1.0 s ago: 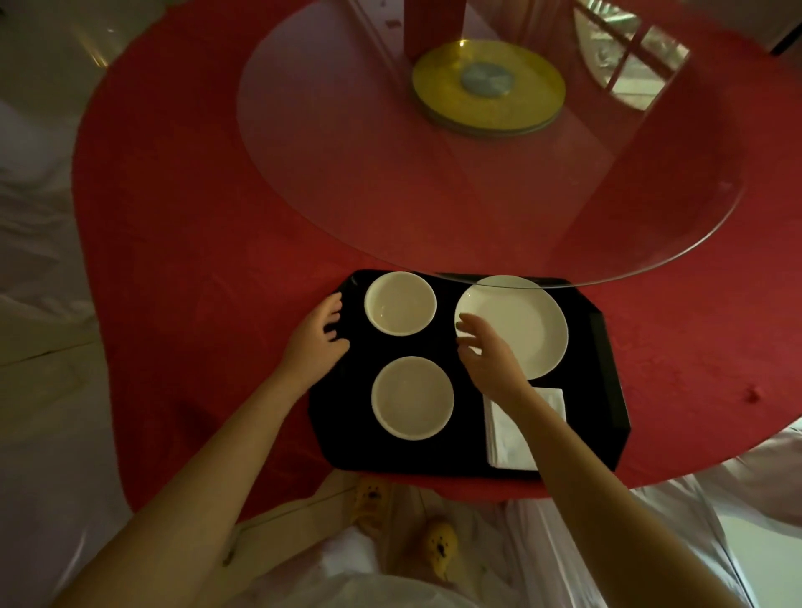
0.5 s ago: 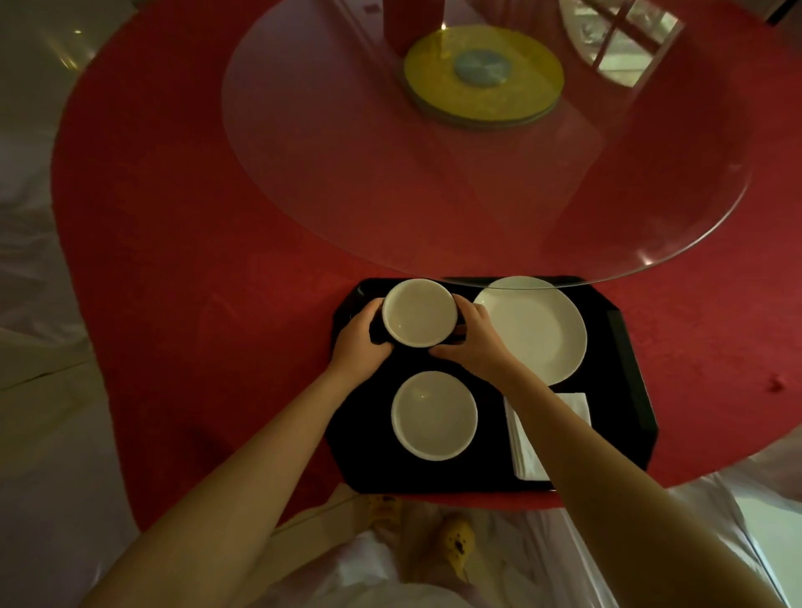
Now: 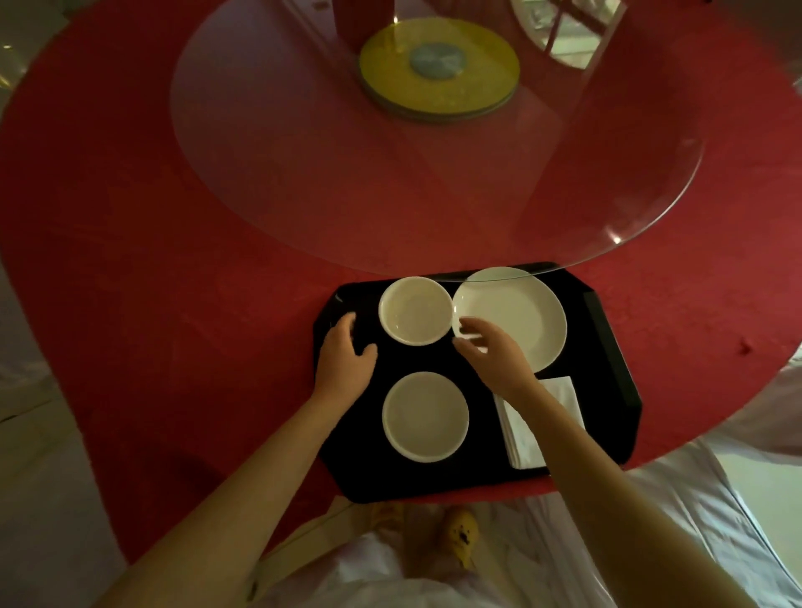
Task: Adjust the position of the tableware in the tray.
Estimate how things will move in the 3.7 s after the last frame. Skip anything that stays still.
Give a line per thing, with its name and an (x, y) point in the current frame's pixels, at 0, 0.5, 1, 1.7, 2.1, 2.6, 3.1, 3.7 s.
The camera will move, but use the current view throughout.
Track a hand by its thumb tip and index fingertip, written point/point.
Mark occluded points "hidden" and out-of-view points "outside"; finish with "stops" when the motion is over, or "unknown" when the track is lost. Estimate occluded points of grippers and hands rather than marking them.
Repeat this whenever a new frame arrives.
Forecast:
folded white napkin: (540, 421) (540, 421) (538, 422) (528, 418) (522, 417) (528, 425) stops
left hand: (372, 341)/(354, 310) (394, 387)/(399, 378) (382, 391)/(377, 377) (397, 431)/(368, 403) (391, 439)/(372, 408) (387, 440)/(368, 408) (394, 445)/(371, 413) (386, 361)/(372, 319)
right hand: (454, 339)/(460, 318) (463, 399)/(448, 392) (526, 406)/(525, 379) (508, 446)/(503, 402) (500, 443)/(498, 401) (488, 441)/(489, 395) (452, 471)/(464, 408) (448, 339)/(436, 320)

